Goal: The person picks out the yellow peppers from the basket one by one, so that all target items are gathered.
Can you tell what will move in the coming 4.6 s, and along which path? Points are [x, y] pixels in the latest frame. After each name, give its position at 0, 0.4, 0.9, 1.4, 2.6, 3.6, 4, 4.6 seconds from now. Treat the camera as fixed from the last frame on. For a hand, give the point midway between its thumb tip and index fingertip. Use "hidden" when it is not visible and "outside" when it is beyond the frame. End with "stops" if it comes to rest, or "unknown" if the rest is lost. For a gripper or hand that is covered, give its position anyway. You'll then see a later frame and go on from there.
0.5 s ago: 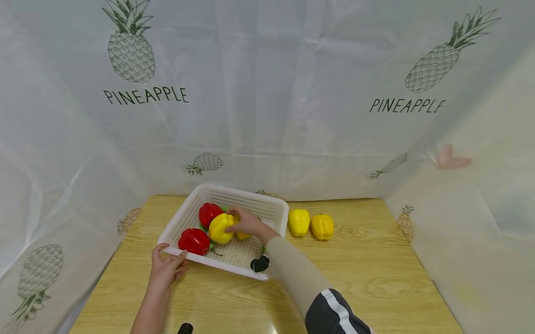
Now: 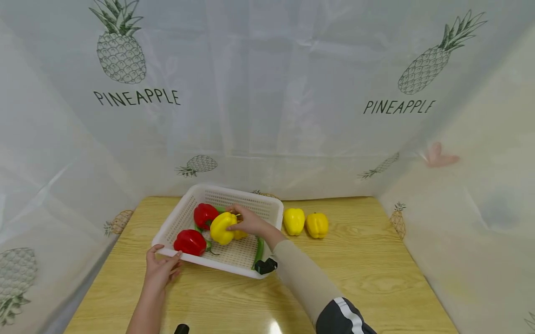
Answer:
yellow bell pepper: [223, 228] [233, 240] [249, 245] [265, 238] [303, 234] [328, 247] [334, 249] [339, 245]
right hand: [224, 222] [231, 234] [247, 241] [268, 233] [311, 234] [337, 249] [345, 250] [347, 246]

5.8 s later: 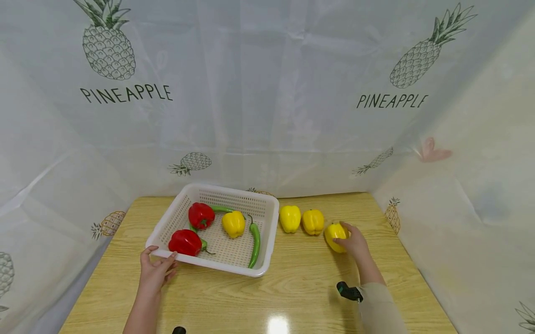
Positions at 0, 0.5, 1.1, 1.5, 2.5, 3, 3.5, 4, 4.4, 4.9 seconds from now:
yellow bell pepper: [337, 238] [336, 231] [335, 225] [335, 223] stops
right hand: [342, 234] [341, 227] [340, 221] [339, 219] [338, 219] [337, 217] [321, 213] [291, 210] [268, 215] [254, 217]

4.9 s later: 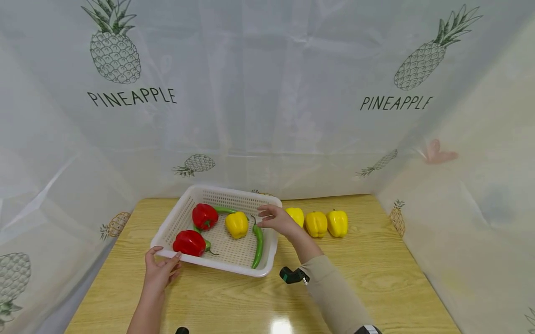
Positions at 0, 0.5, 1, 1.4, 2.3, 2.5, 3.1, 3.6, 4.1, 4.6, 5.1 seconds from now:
yellow bell pepper: [237, 225] [237, 225] [237, 225] [237, 225] [237, 225] [236, 225] [236, 224] [235, 229] [234, 230] [234, 234] [236, 237]
right hand: [257, 219] [248, 220] [244, 222] [242, 223] [238, 224] [238, 225] [237, 225] [236, 230] [233, 227] [233, 233] [233, 239]

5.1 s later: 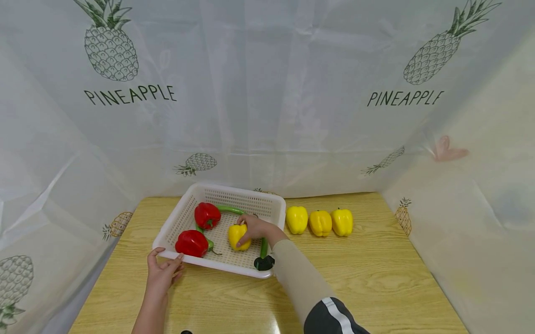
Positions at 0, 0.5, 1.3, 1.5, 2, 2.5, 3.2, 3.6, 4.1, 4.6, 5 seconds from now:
yellow bell pepper: [239, 238] [239, 239] [241, 238] [240, 237] [238, 224] [248, 223] [265, 221] [278, 220] [296, 224] [312, 236] [323, 249]
right hand: [236, 239] [235, 242] [233, 240] [232, 238] [231, 223] [243, 219] [263, 213] [277, 212] [297, 214] [310, 229] [320, 247]

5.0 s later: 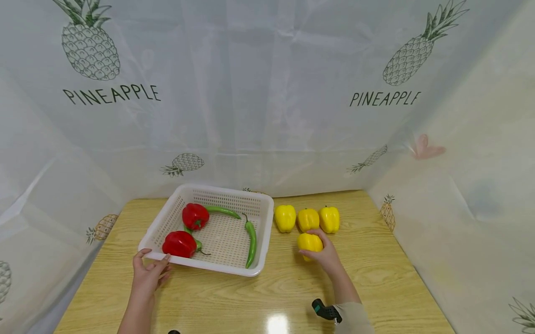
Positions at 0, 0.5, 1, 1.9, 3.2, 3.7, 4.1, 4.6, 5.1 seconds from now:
yellow bell pepper: [310, 246] [327, 253] [338, 253] [347, 248] [352, 230] [351, 226] [351, 225] stops
right hand: [307, 244] [325, 249] [337, 248] [353, 242] [357, 226] [356, 221] [356, 219] [355, 216] [354, 215]

